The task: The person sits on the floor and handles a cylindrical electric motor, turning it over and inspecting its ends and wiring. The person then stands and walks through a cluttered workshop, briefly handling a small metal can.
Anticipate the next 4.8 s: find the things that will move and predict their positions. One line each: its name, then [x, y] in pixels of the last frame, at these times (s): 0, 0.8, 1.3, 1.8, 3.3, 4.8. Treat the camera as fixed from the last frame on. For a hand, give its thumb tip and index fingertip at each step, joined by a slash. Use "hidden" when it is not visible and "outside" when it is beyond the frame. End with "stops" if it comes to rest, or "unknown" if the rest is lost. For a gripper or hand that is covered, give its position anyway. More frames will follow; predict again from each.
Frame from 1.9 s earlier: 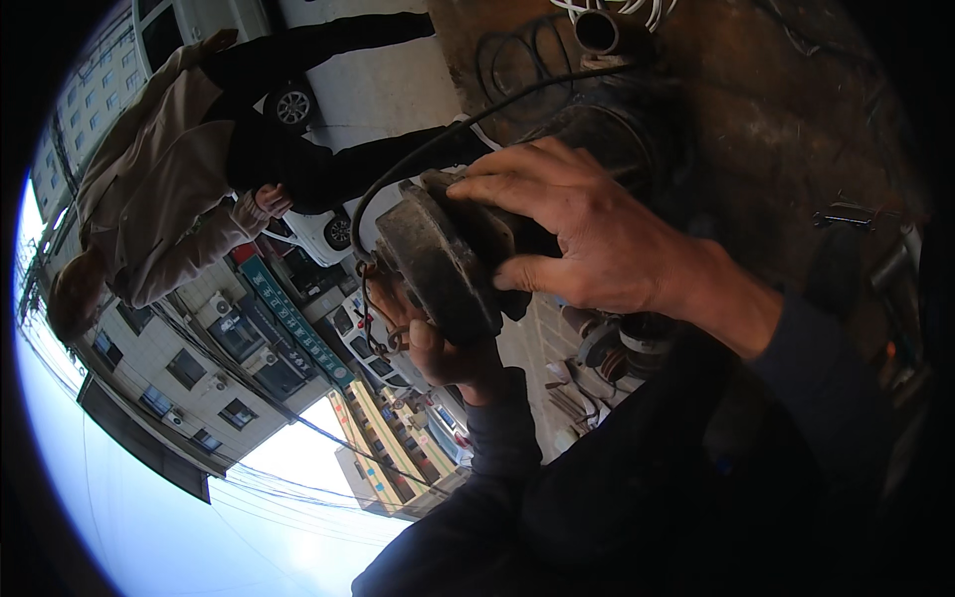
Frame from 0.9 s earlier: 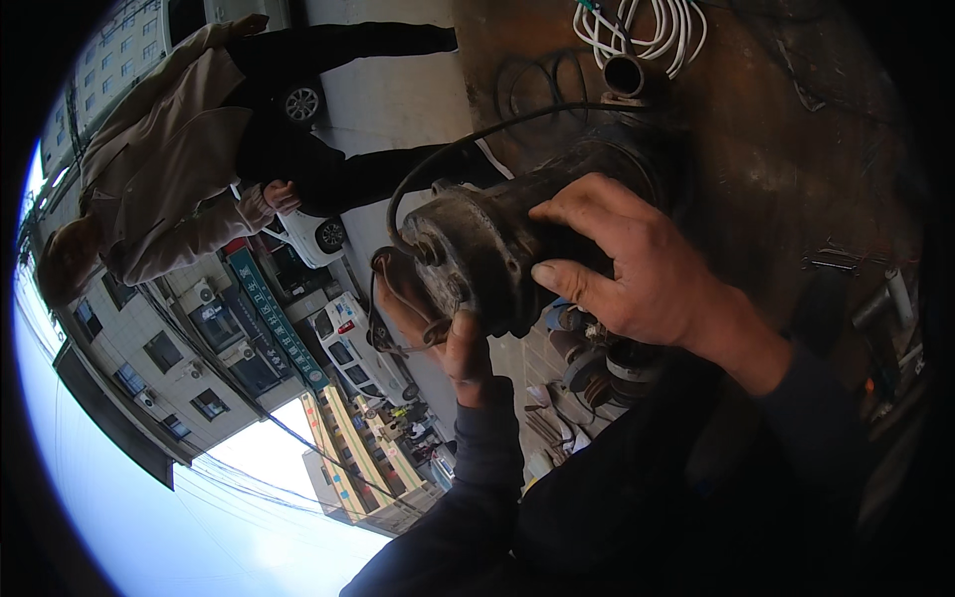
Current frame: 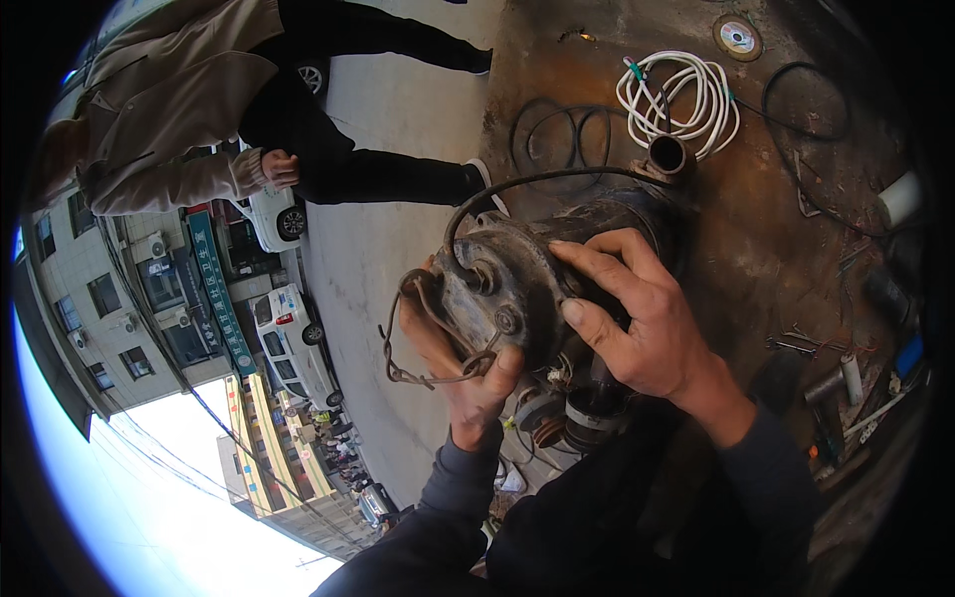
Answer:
black cylindrical pump motor body: [604, 239] [494, 296] [469, 289] [474, 292] [506, 277] [682, 260]
round motor end cap with wire handle: [500, 291] [490, 309] [481, 304] [478, 306] [510, 296] [556, 288]
left hand: [522, 348]/[412, 274] [455, 305]/[475, 260] [476, 312]/[479, 267] [472, 305]/[482, 270] [456, 294]/[479, 249] [529, 306]/[518, 255]
right hand: [567, 321]/[559, 254] [469, 341]/[476, 277] [467, 345]/[492, 293] [469, 352]/[505, 314] [529, 249]/[560, 221] [601, 198]/[587, 210]

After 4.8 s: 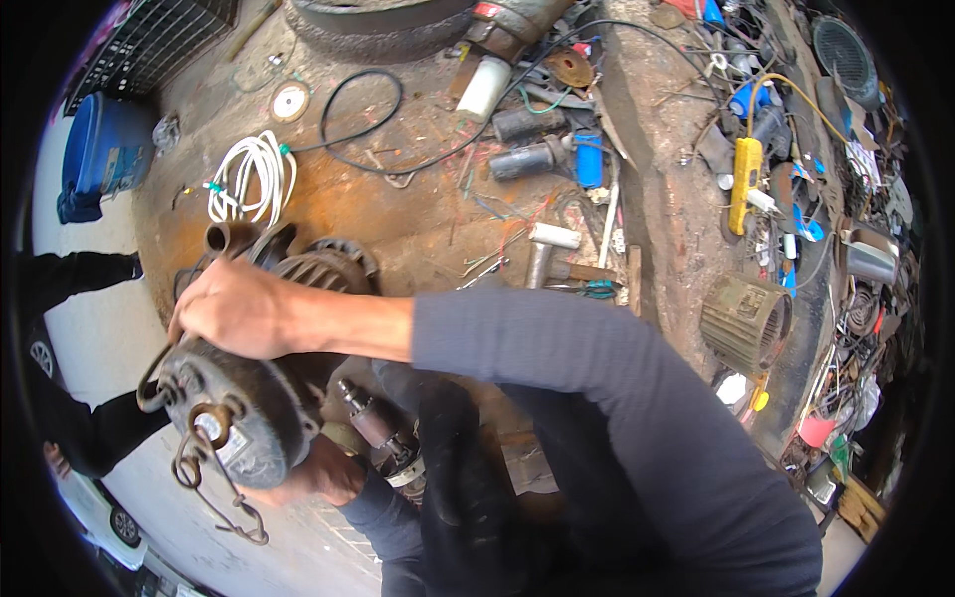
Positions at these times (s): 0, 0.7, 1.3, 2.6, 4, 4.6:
black cylindrical pump motor body: [298, 313] [352, 280] [349, 311] [310, 326] [311, 329] [324, 330]
round motor end cap with wire handle: [236, 410] [278, 371] [316, 346] [337, 325] hidden hidden
black cylindrical capacitor: hidden hidden hidden hidden [308, 403] [293, 391]
left hand: [233, 438]/[209, 409] [208, 378]/[212, 324] [267, 406]/[250, 368] [329, 412]/[267, 333] [376, 407]/[253, 355] [329, 384]/[258, 334]
right hand: [201, 325]/[206, 340] [337, 279]/[286, 251] [325, 225]/[292, 242] [401, 430]/[293, 219] unknown

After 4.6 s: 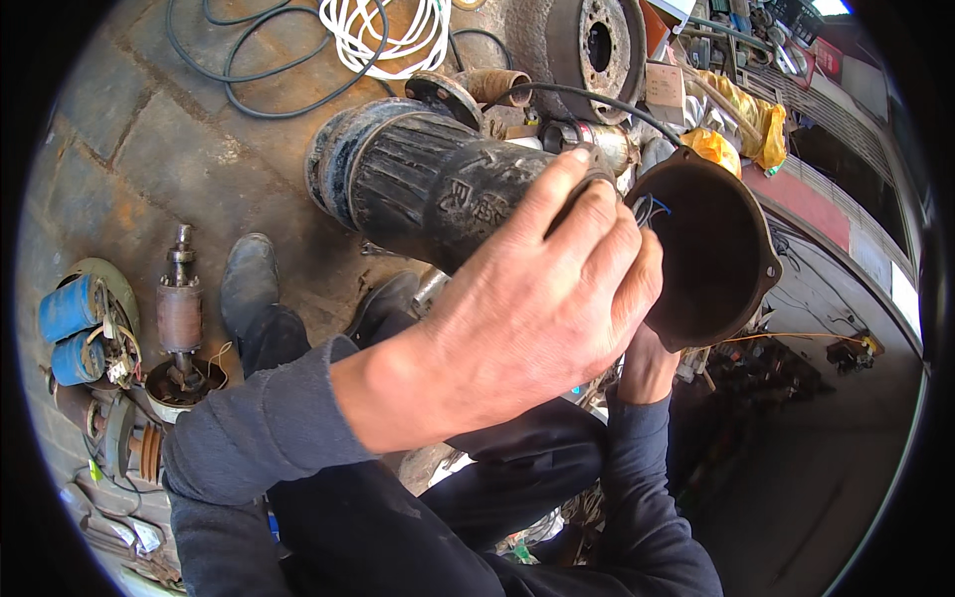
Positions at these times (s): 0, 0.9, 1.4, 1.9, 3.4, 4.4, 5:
round motor end cap with wire handle: hidden hidden hidden hidden [627, 253] [603, 257] [592, 258]
black cylindrical capacitor: [628, 285] [686, 275] [678, 260] [669, 254] hidden hidden hidden
left hand: [610, 295]/[640, 229] [675, 321]/[703, 198] [684, 301]/[656, 217] [675, 290]/[655, 269] [588, 364]/[606, 290] [507, 318]/[514, 251] [499, 331]/[503, 295]

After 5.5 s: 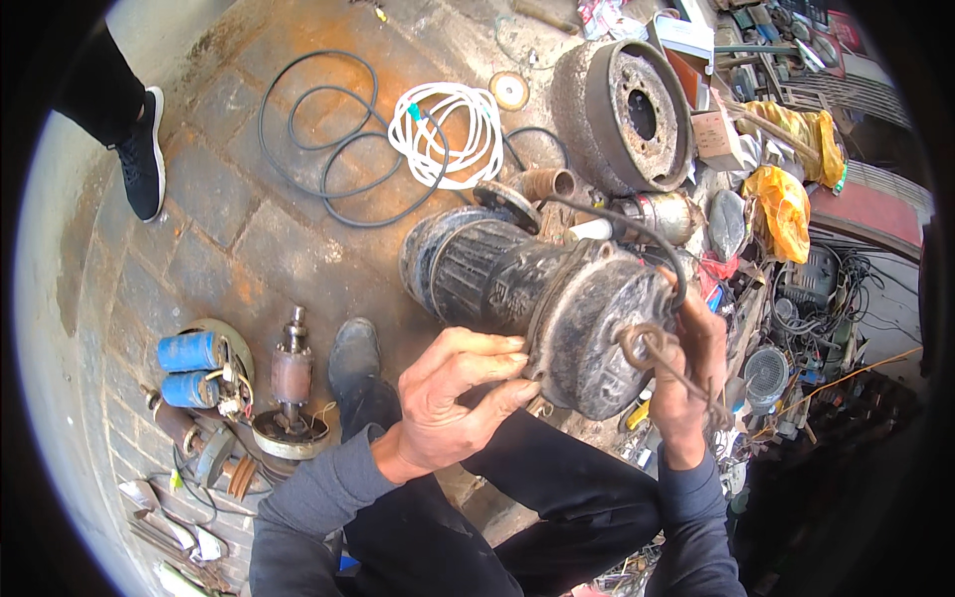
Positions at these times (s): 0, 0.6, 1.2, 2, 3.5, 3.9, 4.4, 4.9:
black cylindrical pump motor body: [500, 276] [495, 270] [480, 271] [561, 290] [544, 292] [550, 289] [539, 295] [532, 287]
round motor end cap with wire handle: [604, 331] [602, 331] [608, 336] [601, 329] [584, 315] [590, 317] [587, 313] [571, 309]
left hand: [533, 390]/[516, 366] [531, 389]/[516, 350] [591, 297]/[600, 240] [573, 230]/[577, 218] [563, 343]/[521, 191] [573, 337]/[529, 192] [569, 323]/[529, 179] [542, 330]/[494, 169]
right hand: [665, 348]/[680, 282] [660, 348]/[675, 281] [655, 351]/[676, 286] [625, 342]/[661, 280] [565, 409]/[661, 302] [575, 404]/[662, 301] [571, 418]/[661, 308] [553, 418]/[668, 304]

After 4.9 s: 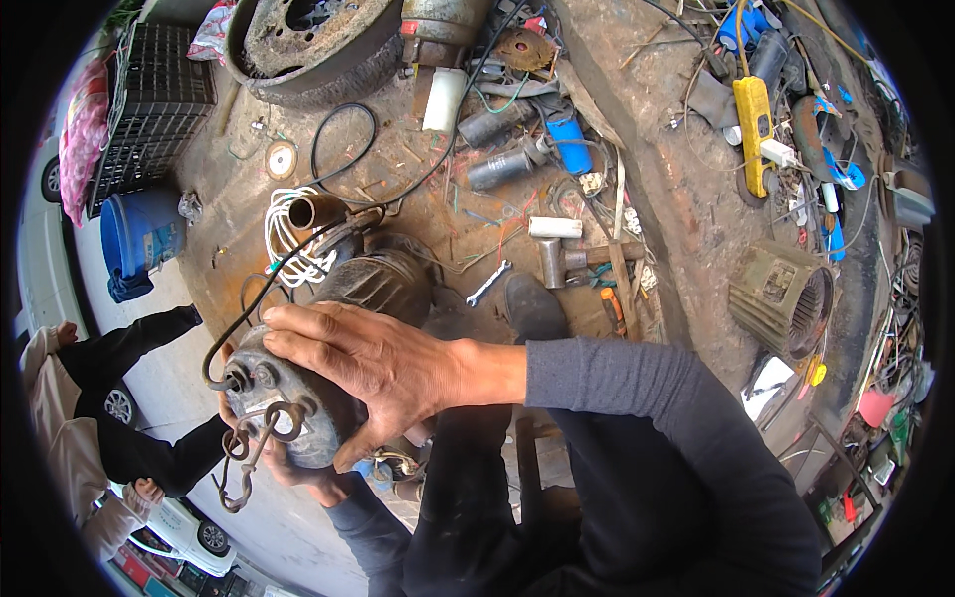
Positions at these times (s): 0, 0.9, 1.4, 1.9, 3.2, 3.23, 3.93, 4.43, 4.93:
black cylindrical pump motor body: [370, 298] [357, 312] [353, 306] [354, 310] [358, 306] [362, 303] [375, 298] [364, 311] [349, 423]
round motor end cap with wire handle: [286, 397] [297, 396] [297, 394] [295, 394] [291, 400] [290, 400] [290, 396] [289, 373] [288, 410]
left hand: [266, 446]/[227, 387] [279, 441]/[249, 405] [276, 448]/[277, 404] [274, 447]/[277, 410] [265, 445]/[249, 407] [264, 445]/[249, 406] [254, 437]/[257, 392] [274, 399]/[257, 351] [258, 394]/[237, 353]
right hand: [354, 459]/[270, 339] [368, 434]/[271, 331] [366, 433]/[271, 330] [366, 430]/[272, 330] [355, 440]/[273, 334] [354, 440]/[273, 335] [361, 436]/[271, 336] [365, 418]/[273, 323] [386, 512]/[372, 435]

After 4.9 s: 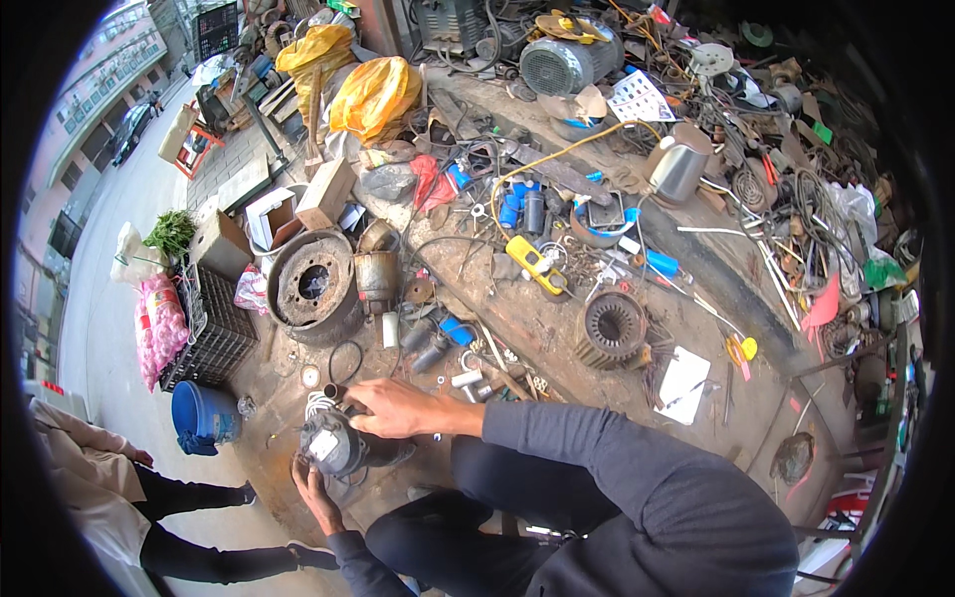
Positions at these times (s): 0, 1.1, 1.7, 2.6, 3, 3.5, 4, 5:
black cylindrical pump motor body: [355, 445] [337, 455] stops
left hand: [310, 470]/[297, 456] [369, 390]/[375, 368] [367, 407]/[368, 383] [365, 404]/[370, 383] [365, 404]/[370, 383] [368, 406]/[371, 384] [372, 404]/[375, 383] [387, 394]/[382, 373]
right hand: [358, 422]/[356, 402] [349, 401]/[340, 419] [345, 412]/[336, 430] [347, 406]/[337, 424] [349, 404]/[338, 422] [350, 404]/[340, 423] [352, 403]/[344, 422] [367, 382]/[360, 403]

